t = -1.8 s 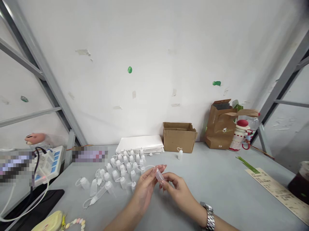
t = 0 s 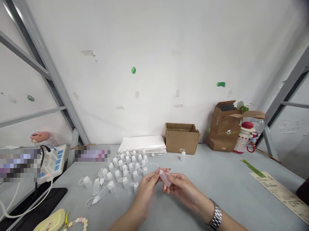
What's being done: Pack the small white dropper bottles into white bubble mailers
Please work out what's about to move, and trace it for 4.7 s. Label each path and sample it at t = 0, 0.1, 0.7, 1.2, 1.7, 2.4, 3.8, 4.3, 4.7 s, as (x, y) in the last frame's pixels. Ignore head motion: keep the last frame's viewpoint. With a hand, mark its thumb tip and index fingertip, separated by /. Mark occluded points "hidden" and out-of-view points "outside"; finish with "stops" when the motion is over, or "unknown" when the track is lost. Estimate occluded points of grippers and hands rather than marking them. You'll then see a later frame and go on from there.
small white dropper bottle: (165, 178) (164, 176) (166, 174) (164, 179) (165, 180) (166, 185) (167, 183) stops
small white nozzle cap: (153, 155) (153, 155) (153, 155) (153, 155) (153, 155) (153, 154) (169, 177) stops
left hand: (161, 168)/(168, 170) (160, 168)/(166, 170) (161, 169)/(170, 173) (162, 170)/(167, 168) (162, 169)/(167, 169) (168, 185)/(170, 177) (171, 185)/(162, 183) (165, 184)/(156, 165) (164, 185)/(157, 163)
right hand: (167, 175)/(164, 184) (166, 178)/(163, 181) (169, 174)/(165, 185) (168, 177)/(165, 186) (167, 179)/(163, 185) (158, 159)/(154, 157) (169, 177)/(166, 178) (171, 180)/(170, 184) (169, 179)/(170, 183)

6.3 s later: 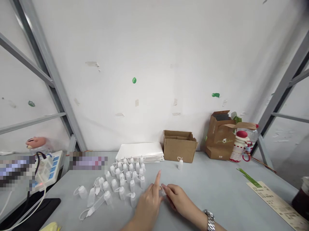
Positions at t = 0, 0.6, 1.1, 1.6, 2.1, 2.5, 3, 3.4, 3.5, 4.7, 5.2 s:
small white dropper bottle: (162, 192) (166, 196) (165, 193) (165, 193) (165, 193) (165, 193) (164, 192) (165, 192) (165, 189) (165, 169) (165, 169)
small white nozzle cap: (166, 191) (167, 192) (165, 189) (166, 189) (165, 189) (165, 190) (165, 189) (165, 189) (165, 186) (165, 166) (165, 166)
left hand: (157, 197)/(159, 173) (167, 199)/(157, 174) (166, 196)/(154, 174) (167, 195)/(155, 175) (164, 196)/(155, 175) (165, 197)/(156, 175) (164, 196)/(157, 175) (167, 194)/(159, 175) (167, 190)/(156, 174) unknown
right hand: (162, 183)/(168, 199) (170, 175)/(167, 177) (168, 176)/(170, 187) (168, 177)/(167, 187) (168, 179)/(170, 189) (166, 181)/(169, 192) (166, 180)/(170, 189) (167, 180)/(169, 190) (171, 176)/(168, 183) (165, 158)/(166, 160) (147, 155)/(150, 150)

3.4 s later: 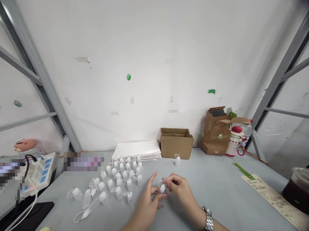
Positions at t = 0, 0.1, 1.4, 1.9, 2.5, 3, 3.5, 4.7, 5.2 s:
small white dropper bottle: (162, 190) (162, 187) (162, 167) (162, 167) (162, 167) (163, 166) (164, 165) (170, 182) hidden
small white nozzle cap: (163, 187) (163, 183) (162, 164) (162, 164) (162, 164) hidden hidden hidden hidden
white bubble mailer: (137, 148) (137, 148) (137, 148) (134, 149) (136, 130) (168, 201) (167, 210) (162, 213) (164, 209)
right hand: (164, 178)/(166, 188) (168, 173)/(165, 181) (162, 155)/(164, 158) (145, 153)/(148, 148) (155, 137)/(154, 140) (190, 215)/(196, 226) (161, 164)/(160, 159) (168, 177)/(173, 185) (178, 159)/(181, 153)

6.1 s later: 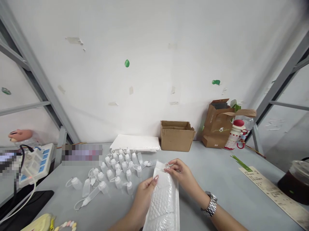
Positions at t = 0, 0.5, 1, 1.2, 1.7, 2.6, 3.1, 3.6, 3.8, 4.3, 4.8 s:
small white dropper bottle: hidden hidden (144, 160) (156, 153) (170, 174) hidden hidden hidden hidden hidden hidden
white bubble mailer: (163, 199) (164, 201) (163, 200) (161, 200) (165, 205) (160, 203) (165, 200) (165, 200) (163, 203) (172, 209) (222, 144)
left hand: (160, 176)/(164, 181) (160, 178)/(164, 188) (159, 178)/(162, 187) (157, 175)/(162, 183) (162, 179)/(166, 188) (158, 176)/(162, 182) (168, 187)/(167, 184) (167, 187)/(166, 182) (165, 183)/(165, 180) (164, 179)/(165, 186) (161, 176)/(163, 180)
right hand: (167, 166)/(168, 165) (155, 163)/(153, 161) (149, 160)/(148, 159) (160, 155)/(160, 154) (168, 174)/(167, 176) (157, 171)/(164, 183) (167, 163)/(171, 169) (168, 171)/(165, 173) (170, 173)/(162, 169) (174, 182)/(177, 184) (229, 152)/(223, 149)

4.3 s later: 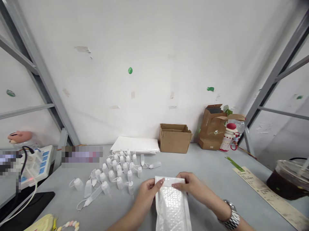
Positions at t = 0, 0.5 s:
white bubble mailer: (172, 205) (216, 145)
right hand: (174, 180)/(176, 183) (222, 152)/(218, 149)

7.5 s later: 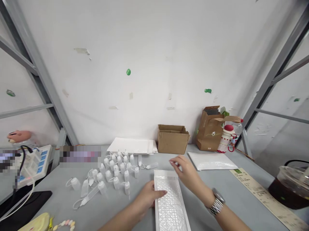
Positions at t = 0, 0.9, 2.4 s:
small white dropper bottle: (153, 166) (168, 163) hidden
white bubble mailer: (170, 202) (162, 198) (159, 197)
left hand: (170, 193)/(168, 186) (164, 183)/(162, 179) (155, 172)/(158, 175)
right hand: (173, 163)/(169, 163) (168, 165)/(168, 153) (164, 171)/(166, 181)

